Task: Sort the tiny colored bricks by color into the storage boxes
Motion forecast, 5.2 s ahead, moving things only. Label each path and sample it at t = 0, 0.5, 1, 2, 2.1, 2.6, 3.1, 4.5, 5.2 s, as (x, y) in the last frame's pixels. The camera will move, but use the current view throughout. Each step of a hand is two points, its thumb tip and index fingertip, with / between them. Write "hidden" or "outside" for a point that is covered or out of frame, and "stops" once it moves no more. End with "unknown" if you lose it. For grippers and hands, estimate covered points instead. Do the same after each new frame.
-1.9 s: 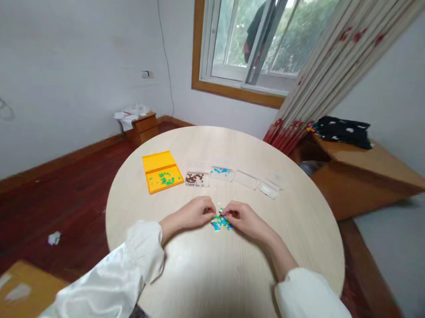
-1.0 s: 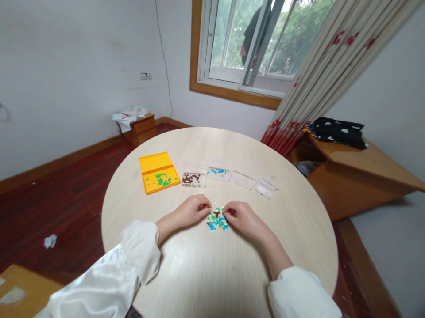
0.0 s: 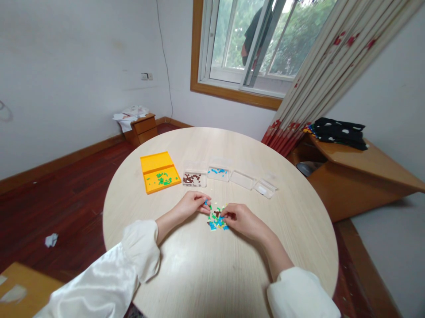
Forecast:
bunch of tiny blue bricks: (209, 203) hidden hidden (207, 211) (207, 211) (206, 212) (222, 192) hidden hidden
left hand: (211, 199)/(210, 201) (212, 205)/(200, 208) (211, 224)/(214, 227) (211, 199)/(209, 207) (206, 190)/(197, 200) (211, 203)/(212, 211) (190, 179)/(193, 184) (201, 205)/(207, 205) (208, 204)/(210, 206)
right hand: (227, 219)/(219, 220) (225, 218)/(217, 219) (225, 217)/(219, 220) (216, 202)/(212, 197) (219, 196)/(215, 191) (213, 203)/(212, 203) (230, 190)/(222, 185) (234, 211)/(229, 212) (233, 210)/(229, 213)

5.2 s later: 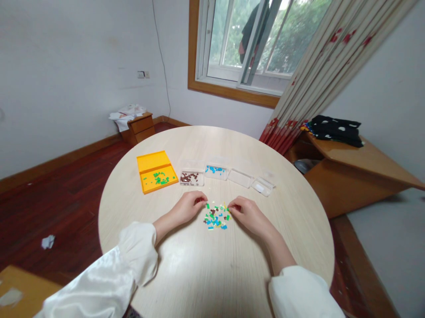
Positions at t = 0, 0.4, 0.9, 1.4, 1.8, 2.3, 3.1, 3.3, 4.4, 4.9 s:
left hand: (206, 203)/(208, 204) (204, 202)/(207, 204) (199, 203)/(208, 205) (208, 209)/(211, 207) (206, 207)/(209, 205) (207, 205)/(213, 201) (207, 200)/(208, 199) (208, 196)/(201, 203) (172, 171)/(170, 175) (149, 163)/(156, 164)
right hand: (231, 209)/(227, 212) (231, 210)/(227, 213) (230, 209)/(227, 212) (229, 211)/(226, 212) (230, 208)/(227, 211) (220, 201)/(217, 201) (225, 209)/(221, 210) (225, 208)/(221, 208) (219, 199)/(212, 196) (226, 204)/(217, 206)

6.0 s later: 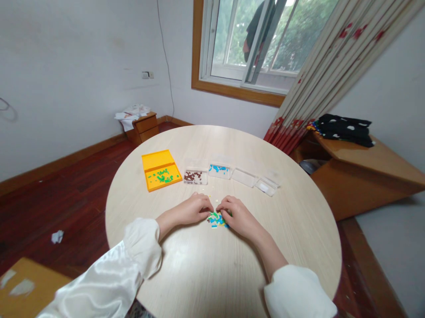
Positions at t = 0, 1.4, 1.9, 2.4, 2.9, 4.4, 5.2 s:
left hand: (210, 214)/(213, 215) (210, 204)/(210, 205) (212, 203)/(211, 202) (216, 202)/(216, 207) (192, 180)/(194, 179) (211, 220)/(213, 222) (209, 221)/(210, 224)
right hand: (222, 210)/(215, 213) (217, 215)/(214, 217) (216, 215)/(212, 219) (216, 204)/(213, 206) (221, 211)/(217, 213) (220, 216)/(216, 221) (221, 219)/(217, 223)

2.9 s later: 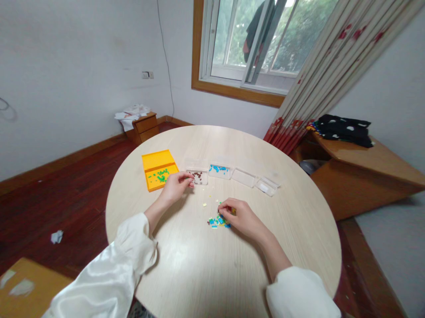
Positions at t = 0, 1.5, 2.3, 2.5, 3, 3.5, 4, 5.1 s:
left hand: (193, 180)/(194, 179) (211, 220)/(214, 222) (210, 221)/(210, 224) (210, 220)/(211, 224) (208, 222)/(213, 227) (209, 206)/(212, 209) (218, 209)/(218, 211) (204, 196)/(200, 199)
right hand: (221, 211)/(218, 213) (221, 216)/(216, 221) (222, 219)/(218, 223) (221, 216)/(218, 221) (220, 213)/(218, 219) (222, 207)/(220, 210) (217, 205)/(216, 210) (221, 222)/(216, 224)

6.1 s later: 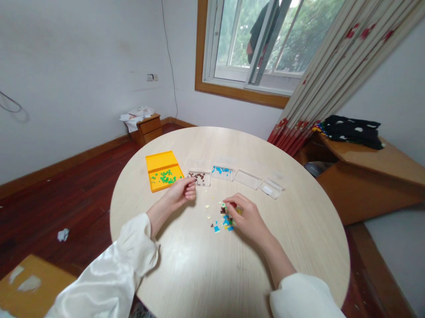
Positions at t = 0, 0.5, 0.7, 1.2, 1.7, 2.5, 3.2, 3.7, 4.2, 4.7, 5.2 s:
bunch of tiny green bricks: hidden hidden hidden hidden (224, 206) hidden hidden (215, 208) hidden hidden hidden
left hand: (196, 179)/(188, 186) (161, 162)/(163, 170) (165, 164)/(167, 171) (209, 192)/(208, 196) (229, 209)/(223, 205) (221, 207)/(223, 206) (214, 198)/(214, 202) (217, 204)/(220, 207) (177, 176)/(179, 174) (158, 171)/(162, 171) (162, 172)/(165, 170)
right hand: (228, 204)/(222, 206) (237, 219)/(230, 221) (236, 223)/(229, 224) (233, 221)/(230, 224) (225, 207)/(222, 208) (232, 207)/(227, 206) (238, 215)/(233, 218) (225, 205)/(217, 205) (231, 208)/(226, 211) (235, 210)/(231, 213) (233, 205)/(229, 208)

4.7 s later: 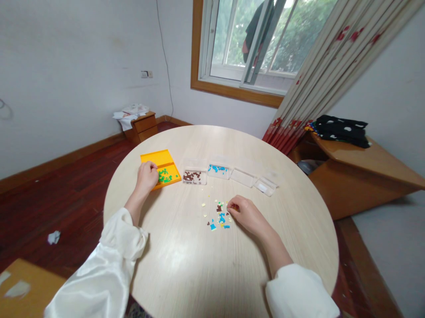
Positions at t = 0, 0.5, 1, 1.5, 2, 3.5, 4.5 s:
left hand: (153, 170)/(157, 170) (157, 171)/(161, 169) (158, 167)/(162, 165) (214, 196)/(217, 196) (217, 202)/(221, 205) (217, 208)/(222, 205) (158, 167)/(161, 171)
right hand: (230, 208)/(227, 211) (229, 203)/(225, 206) (226, 205)/(221, 207) (223, 205)/(221, 209) (226, 203)/(224, 207) (221, 203)/(216, 205) (231, 196)/(224, 197)

